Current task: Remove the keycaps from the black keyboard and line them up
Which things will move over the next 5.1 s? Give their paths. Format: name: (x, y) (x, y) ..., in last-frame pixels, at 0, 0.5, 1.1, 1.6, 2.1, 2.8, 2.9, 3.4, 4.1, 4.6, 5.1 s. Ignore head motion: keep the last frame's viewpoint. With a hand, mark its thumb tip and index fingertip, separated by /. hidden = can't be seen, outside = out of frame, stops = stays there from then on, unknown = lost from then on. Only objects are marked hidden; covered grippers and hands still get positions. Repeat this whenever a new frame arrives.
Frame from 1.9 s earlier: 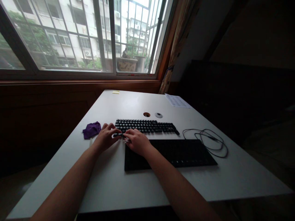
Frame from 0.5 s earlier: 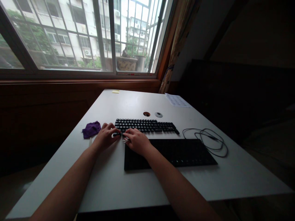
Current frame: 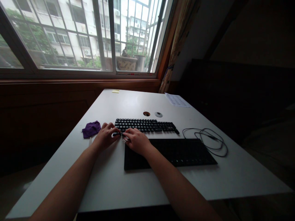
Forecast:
wire keycap puller with black handle: (126, 140) (127, 139) (153, 129) hidden hidden hidden hidden hidden hidden hidden hidden
left hand: (118, 135)/(119, 133) (119, 134)/(120, 132) (117, 130)/(119, 130) (129, 141)/(131, 142) (143, 169)/(144, 164) (143, 166)/(143, 164) (143, 166)/(143, 164) (143, 166)/(143, 163) (143, 165)/(143, 163) (145, 167)/(144, 164) (146, 168)/(146, 164)
right hand: (126, 140)/(122, 134) (126, 139)/(122, 133) (146, 125)/(144, 127) (170, 163)/(167, 156) (167, 165)/(165, 161) stops

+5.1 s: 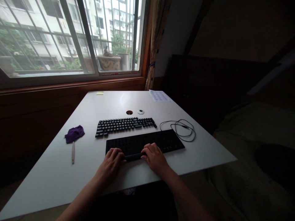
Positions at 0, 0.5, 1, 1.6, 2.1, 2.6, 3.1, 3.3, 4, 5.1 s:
left hand: (125, 160)/(125, 158) (125, 160)/(124, 158) (124, 160)/(124, 157) (124, 160)/(123, 157) (125, 164)/(125, 162) (123, 163)/(126, 162) (125, 167)/(126, 164) (125, 162)/(125, 159) (124, 160)/(125, 157) (124, 166)/(128, 166)
right hand: (143, 156)/(143, 154) (142, 156)/(142, 154) (142, 156)/(142, 154) (142, 156)/(142, 153) (145, 158)/(142, 155) (145, 158)/(143, 157) (145, 158)/(142, 154) (144, 155)/(141, 152) (147, 156)/(144, 152) (148, 160)/(146, 159)

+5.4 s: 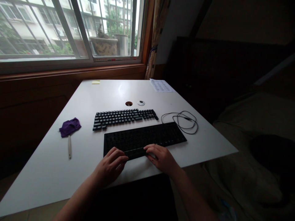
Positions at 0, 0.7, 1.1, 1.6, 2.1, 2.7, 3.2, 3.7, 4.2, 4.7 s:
black spacebar keycap: (136, 152) (135, 152) (130, 146) (120, 133) (118, 128) (116, 127) stops
wire keycap puller with black handle: hidden hidden (148, 149) (131, 134) (129, 133) (126, 133) (122, 136) stops
left hand: (124, 161)/(128, 160) (122, 158)/(126, 153) (118, 152)/(120, 147) (111, 135)/(113, 132) (87, 121)/(90, 121) (104, 130)/(106, 128) (111, 136)/(114, 129) (112, 135)/(113, 128) stops
right hand: (149, 156)/(147, 154) (148, 152)/(144, 148) (142, 146)/(138, 140) (130, 132)/(128, 129) (129, 126)/(127, 127) (127, 128)/(124, 127) (119, 134)/(120, 127) stops

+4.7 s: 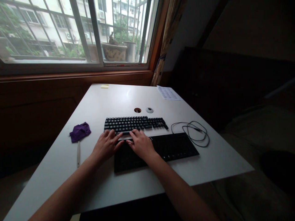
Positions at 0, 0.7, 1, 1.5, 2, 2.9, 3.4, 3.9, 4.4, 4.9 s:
left hand: (122, 142)/(123, 133) (106, 132)/(108, 129) (107, 132)/(109, 131) (105, 133)/(109, 131) (105, 133)/(109, 131) (105, 133)/(110, 131) (105, 136)/(109, 134) (106, 137)/(111, 135) (107, 137)/(112, 133) (109, 139)/(116, 134)
right hand: (128, 141)/(130, 133) (130, 140)/(130, 132) (128, 136)/(127, 134) (127, 137)/(124, 133) (127, 137)/(124, 133) (127, 137)/(124, 132) (135, 138)/(129, 132) (138, 139)/(132, 132) stops

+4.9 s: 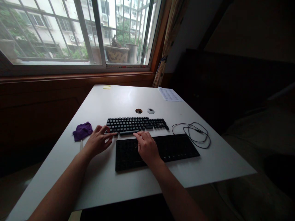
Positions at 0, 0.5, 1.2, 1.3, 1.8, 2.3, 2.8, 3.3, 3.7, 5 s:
wire keycap puller with black handle: hidden hidden (188, 152) (189, 154) (201, 171) (180, 155) (168, 155) (167, 154) (171, 153) (151, 153)
small black keycap: hidden hidden (164, 160) (164, 160) (164, 160) (164, 160) (164, 160) (164, 160) (165, 157) (142, 157)
left hand: (111, 139)/(117, 134) (110, 136)/(116, 130) (113, 138)/(119, 135) (115, 139)/(121, 137) (128, 166)/(128, 148) (126, 169)/(121, 149) (126, 170)/(124, 153) (125, 168)/(124, 153) (125, 168)/(124, 154) (143, 160)/(140, 155)
right hand: (140, 139)/(133, 133) (141, 139)/(134, 133) (183, 148)/(177, 153) (184, 150)/(179, 156) (207, 161)/(202, 171) (180, 150)/(182, 162) (166, 148)/(166, 158) (166, 146)/(166, 158) (169, 144)/(173, 158) (156, 143)/(154, 154)

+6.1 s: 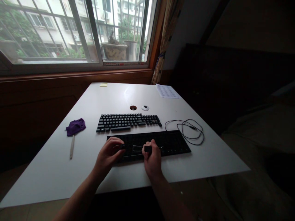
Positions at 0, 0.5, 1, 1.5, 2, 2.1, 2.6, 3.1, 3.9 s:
wire keycap puller with black handle: (147, 149) (153, 143) (141, 136) (141, 128) (140, 130) (140, 129) (142, 131) (140, 135) (139, 136)
small black keycap: (122, 147) (122, 138) (128, 132) (135, 127) stops
left hand: (124, 150)/(122, 146) (123, 142)/(123, 138) (127, 137)/(126, 133) (126, 133)/(126, 134) (127, 136)/(128, 137) (127, 136)/(128, 137) (126, 136)/(127, 139) (126, 141)/(129, 142) (126, 141)/(129, 142)
right hand: (153, 141)/(150, 154) (147, 136)/(142, 136) (131, 135)/(130, 132) (138, 129)/(137, 128) (137, 130)/(136, 128) (137, 129)/(136, 128) (139, 129)/(135, 129) (140, 132)/(133, 130) (140, 133)/(132, 128)

